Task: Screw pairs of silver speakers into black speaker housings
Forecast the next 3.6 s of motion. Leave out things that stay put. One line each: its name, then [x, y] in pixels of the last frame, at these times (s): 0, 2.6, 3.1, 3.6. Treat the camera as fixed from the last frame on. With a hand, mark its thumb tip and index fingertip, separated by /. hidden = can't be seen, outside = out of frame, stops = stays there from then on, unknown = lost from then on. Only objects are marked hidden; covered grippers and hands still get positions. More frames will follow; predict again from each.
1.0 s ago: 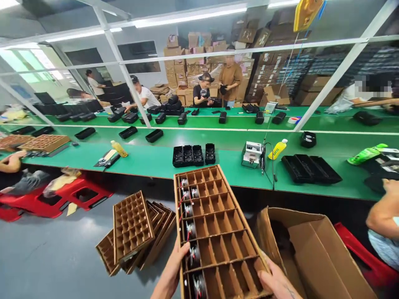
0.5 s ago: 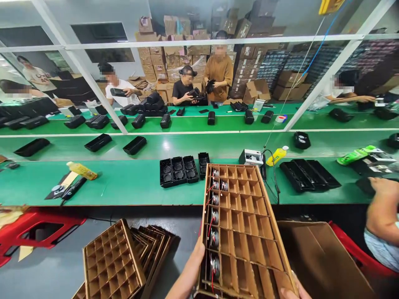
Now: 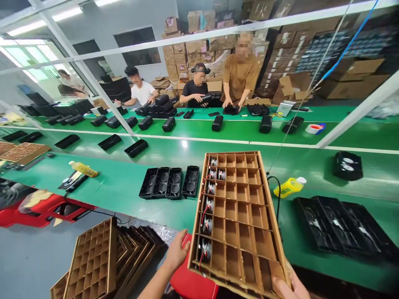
cardboard divider tray: [236, 218] [183, 194] [171, 196] [172, 191]
black speaker housing: [191, 182] hidden [146, 180] [199, 201]
right hand: [276, 265]/[273, 247] [203, 212]/[200, 206] [189, 213]/[188, 206] [221, 208]/[221, 202]

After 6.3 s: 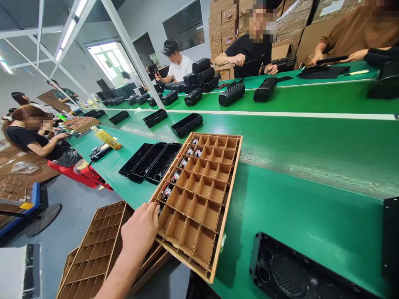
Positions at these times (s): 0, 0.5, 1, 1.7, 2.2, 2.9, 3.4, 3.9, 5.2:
silver speaker with wire: hidden hidden [163, 197] [337, 233] [313, 232] [330, 206] [295, 215] [299, 210] [305, 275]
silver speaker with wire: hidden hidden [179, 191] [386, 250] [358, 242] outside outside outside outside
left hand: [156, 206]/[155, 211] [151, 198]/[153, 202] [162, 181]/[162, 185] [323, 215]/[301, 221] [302, 231]/[302, 240] [344, 221]/[330, 185] [301, 223]/[297, 206] [303, 221]/[300, 206] [298, 284]/[306, 273]

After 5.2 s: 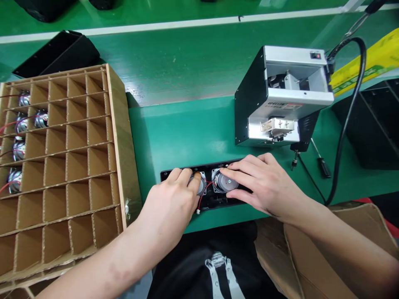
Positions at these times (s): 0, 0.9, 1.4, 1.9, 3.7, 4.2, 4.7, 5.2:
black electric screwdriver: [308, 126] [308, 126] [308, 126] [308, 126] hidden hidden [317, 124] [317, 124]
left hand: [194, 193]/[198, 182] [197, 190]/[198, 178] [194, 193]/[197, 176] [194, 193]/[197, 176] [204, 182]/[203, 186] [205, 185]/[207, 185] [205, 180]/[205, 183] [204, 182]/[206, 181]

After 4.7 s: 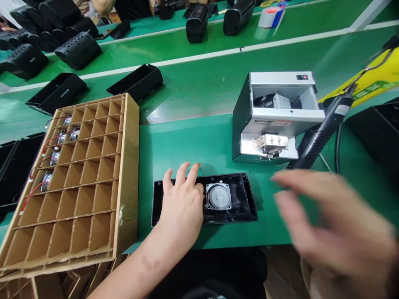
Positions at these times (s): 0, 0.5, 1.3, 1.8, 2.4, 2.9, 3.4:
left hand: [197, 193]/[198, 197] [196, 195]/[199, 194] [185, 195]/[191, 198] [182, 204]/[186, 188] [185, 205]/[189, 189] stops
right hand: [276, 189]/[273, 169] [227, 205]/[221, 197] [232, 206]/[220, 188] [217, 207]/[211, 189] [216, 203]/[211, 187] stops

